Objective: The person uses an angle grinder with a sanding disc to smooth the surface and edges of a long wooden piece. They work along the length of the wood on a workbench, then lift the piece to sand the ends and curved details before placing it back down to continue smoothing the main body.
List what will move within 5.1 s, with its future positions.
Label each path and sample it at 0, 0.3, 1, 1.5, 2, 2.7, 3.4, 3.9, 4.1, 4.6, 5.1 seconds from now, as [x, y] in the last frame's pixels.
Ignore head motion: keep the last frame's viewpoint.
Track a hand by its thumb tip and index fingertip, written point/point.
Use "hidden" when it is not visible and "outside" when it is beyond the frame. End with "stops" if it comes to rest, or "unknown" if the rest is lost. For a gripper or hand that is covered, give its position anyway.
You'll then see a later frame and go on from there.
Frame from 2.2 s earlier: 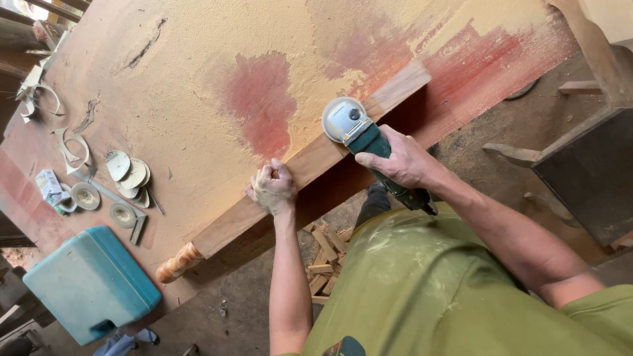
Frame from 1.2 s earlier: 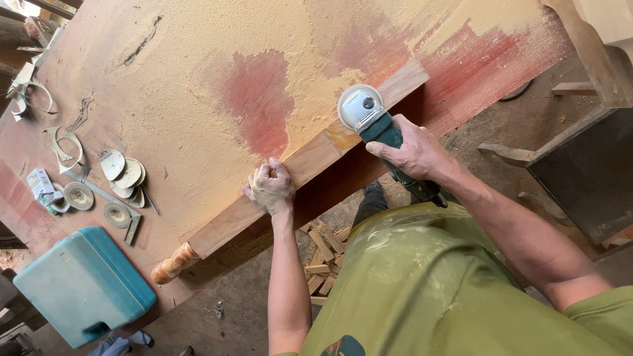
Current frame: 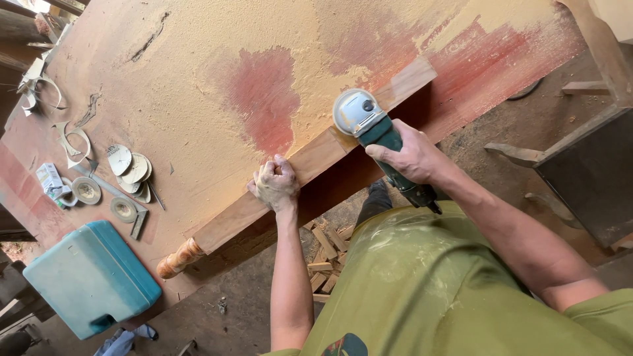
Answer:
green angle grinder with sanding disc: [381, 141] [374, 141] [380, 140] [378, 150] [387, 146] [383, 154] [389, 152] [396, 152] [387, 157] [388, 159] [395, 157]
right hand: [364, 149]/[380, 139] [358, 148]/[374, 140] [365, 150]/[381, 140] [363, 159]/[377, 148] [369, 155]/[387, 144] [368, 163]/[384, 154] [373, 162]/[390, 148] [382, 159]/[398, 150] [372, 167]/[387, 155] [372, 168]/[388, 156] [379, 168]/[396, 153]

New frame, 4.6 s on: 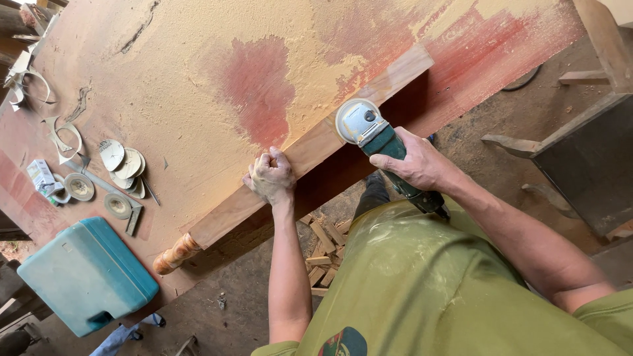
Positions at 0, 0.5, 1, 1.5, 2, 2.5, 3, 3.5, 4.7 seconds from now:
green angle grinder with sanding disc: [385, 149] [392, 147] [403, 141] [387, 154] [387, 155] [395, 151] [408, 143] [389, 154] [399, 145]
right hand: [368, 159]/[385, 147] [375, 158]/[392, 143] [386, 151]/[405, 138] [371, 164]/[386, 154] [370, 165]/[386, 156] [378, 163]/[396, 149] [390, 153]/[409, 140] [373, 163]/[389, 155] [383, 157]/[401, 143]

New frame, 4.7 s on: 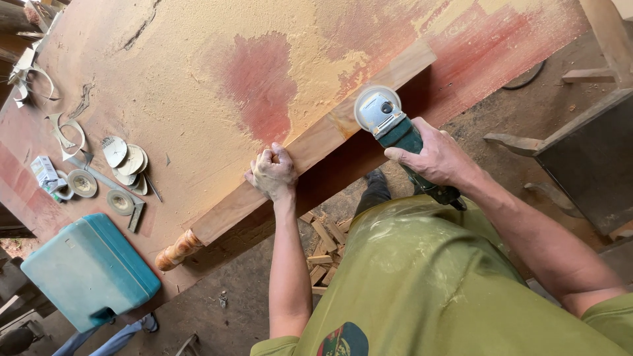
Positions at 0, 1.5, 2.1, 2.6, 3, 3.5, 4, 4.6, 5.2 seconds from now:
green angle grinder with sanding disc: [402, 139] [415, 138] [418, 134] [449, 113] [441, 119] [408, 146] [393, 146] [417, 122] [439, 104]
long wooden leg with turned end: [301, 152] [300, 153] [300, 156] [300, 157] [301, 155] [285, 170] stops
right hand: [385, 152]/[404, 138] [398, 146]/[418, 134] [399, 142]/[416, 130] [432, 120]/[450, 111] [415, 130]/[436, 119] [390, 155]/[407, 143] [378, 156]/[391, 142] [398, 132]/[411, 120] [417, 116]/[427, 104]

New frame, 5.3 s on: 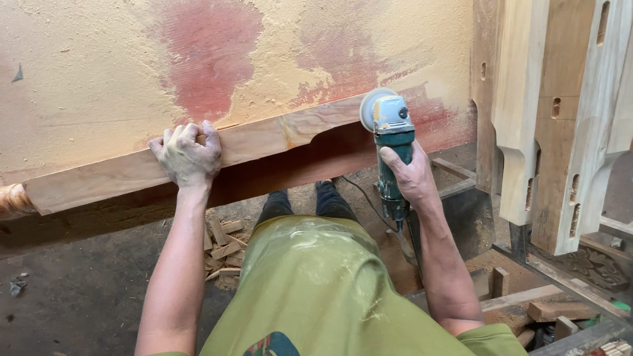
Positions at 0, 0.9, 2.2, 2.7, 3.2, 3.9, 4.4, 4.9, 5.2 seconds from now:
green angle grinder with sanding disc: [393, 148] [325, 153] [355, 145] [319, 149] [317, 148] [333, 147] [357, 142] [390, 138] [402, 136]
long wooden leg with turned end: [203, 151] [198, 155] [198, 155] [197, 155] [197, 155] [198, 155] [207, 149] [222, 150] [232, 143]
right hand: [374, 152]/[382, 144] [307, 159]/[320, 154] [338, 152]/[348, 147] [302, 157]/[313, 149] [298, 153]/[311, 150] [316, 150]/[333, 147] [341, 145]/[353, 140] [374, 136]/[387, 137] [391, 135]/[401, 136]

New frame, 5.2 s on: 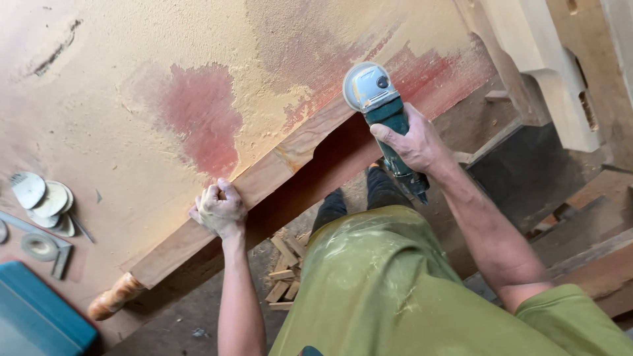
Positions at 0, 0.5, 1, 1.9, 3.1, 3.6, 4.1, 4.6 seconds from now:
green angle grinder with sanding disc: [387, 122] [403, 121] [368, 153] [377, 148] [374, 154] [337, 168] [364, 146] [394, 127]
right hand: [371, 127]/[388, 120] [385, 122]/[403, 119] [353, 160]/[370, 150] [361, 155]/[379, 145] [358, 160]/[376, 149] [322, 181]/[338, 164] [347, 155]/[364, 144] [375, 129]/[393, 124]

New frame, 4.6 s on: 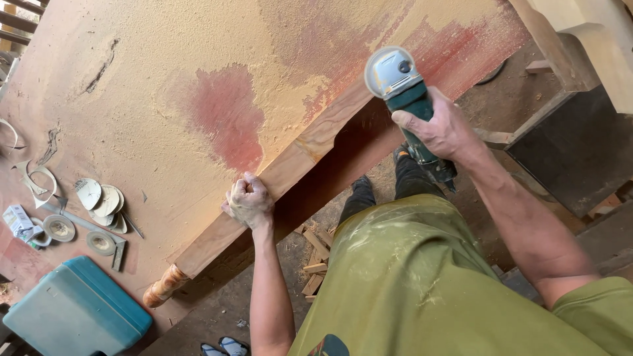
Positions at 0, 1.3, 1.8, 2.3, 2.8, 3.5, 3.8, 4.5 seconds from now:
green angle grinder with sanding disc: [411, 108] [353, 170] [363, 164] [379, 146] [418, 132] [505, 205] [574, 199] [505, 246]
long wooden leg with turned end: [278, 179] [275, 180] [276, 180] [275, 180] [275, 181] [268, 106] outside outside
left hand: [249, 174]/[255, 189] [248, 174]/[254, 186] [248, 174]/[253, 186] [249, 175]/[254, 186] [254, 163]/[254, 173] [311, 123]/[260, 80] [253, 241]/[255, 252] outside
right hand: [391, 111]/[411, 105] [340, 186]/[354, 169] [350, 179]/[366, 162] [364, 159]/[382, 144] [399, 141]/[416, 122] [494, 208]/[493, 202] [559, 204]/[554, 193] [494, 255]/[497, 242]

